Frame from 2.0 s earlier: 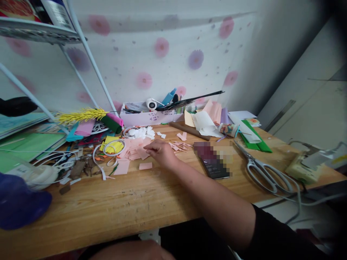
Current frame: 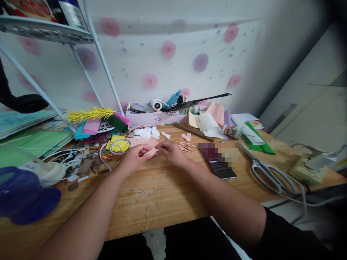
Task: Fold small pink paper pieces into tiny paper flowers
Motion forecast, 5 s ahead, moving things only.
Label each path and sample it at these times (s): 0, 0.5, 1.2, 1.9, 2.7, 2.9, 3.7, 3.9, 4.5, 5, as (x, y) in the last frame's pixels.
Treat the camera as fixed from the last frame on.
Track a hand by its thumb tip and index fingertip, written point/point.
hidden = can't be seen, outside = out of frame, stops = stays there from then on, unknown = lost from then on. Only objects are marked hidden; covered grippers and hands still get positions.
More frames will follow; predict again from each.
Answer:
pink paper piece: (152, 152) (151, 151) (153, 152) (150, 152) (150, 159) (150, 158) (147, 158) (146, 158) (147, 160) (148, 161)
left hand: (153, 154)/(151, 152) (153, 154)/(149, 153) (152, 151)/(153, 154) (147, 147)/(150, 150) (153, 153)/(151, 149) (153, 152)/(153, 150) (150, 151)/(148, 155) (150, 151)/(148, 155) (148, 153)/(152, 154) (153, 151)/(154, 154)
right hand: (159, 149)/(156, 149) (156, 153)/(157, 151) (154, 155)/(157, 155) (157, 153)/(158, 154) (155, 151)/(157, 152) (153, 155)/(156, 156) (167, 139)/(167, 143) (179, 130)/(179, 137) (172, 146)/(172, 147) (164, 145)/(162, 146)

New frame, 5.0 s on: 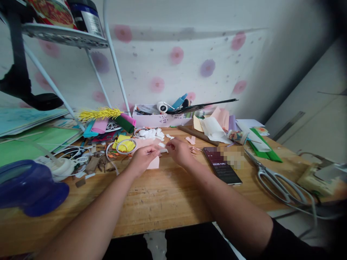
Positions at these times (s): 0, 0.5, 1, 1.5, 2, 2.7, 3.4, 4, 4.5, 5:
pink paper piece: (154, 162) (154, 161) (155, 161) (154, 160) (157, 162) (157, 162) (155, 166) (156, 163) (161, 163) (158, 158)
small white paper wad: (162, 145) (154, 150) (154, 150) (154, 148) (155, 149) hidden hidden (158, 151) hidden hidden
left hand: (159, 152)/(160, 155) (157, 150)/(158, 154) (160, 151)/(162, 153) (158, 150)/(160, 151) (160, 151)/(162, 152) (159, 150)/(163, 150) (160, 156)/(160, 161) (158, 152)/(159, 157) (161, 154)/(163, 156) (158, 152)/(157, 145)
right hand: (169, 147)/(168, 148) (161, 151)/(157, 150) (160, 153)/(159, 152) (160, 151)/(158, 150) (160, 152)/(155, 149) (159, 152)/(155, 148) (159, 158)/(161, 157) (157, 156)/(157, 151) (162, 150)/(161, 151) (162, 150)/(164, 153)

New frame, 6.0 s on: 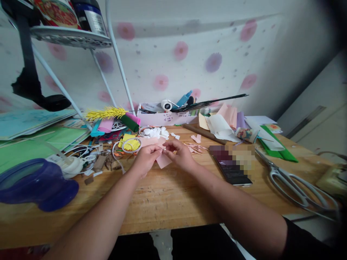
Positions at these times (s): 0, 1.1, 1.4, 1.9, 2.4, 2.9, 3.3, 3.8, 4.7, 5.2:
pink paper piece: (163, 159) (163, 160) (163, 159) (164, 158) (164, 160) (164, 159) (164, 158) (164, 158) (164, 153) (166, 151)

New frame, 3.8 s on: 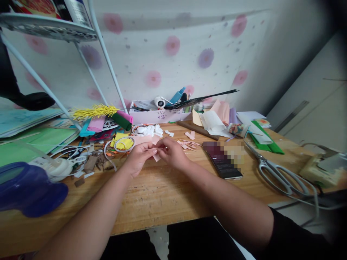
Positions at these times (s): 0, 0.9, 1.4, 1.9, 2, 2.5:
pink paper piece: (157, 156) (157, 150) stops

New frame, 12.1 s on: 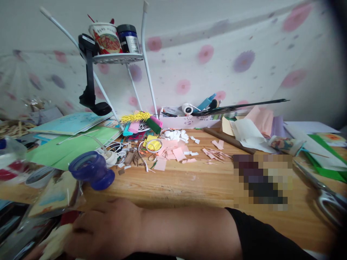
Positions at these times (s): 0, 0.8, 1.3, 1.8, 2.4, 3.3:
pink paper piece: (191, 160) (191, 160) hidden hidden (179, 156) (179, 154)

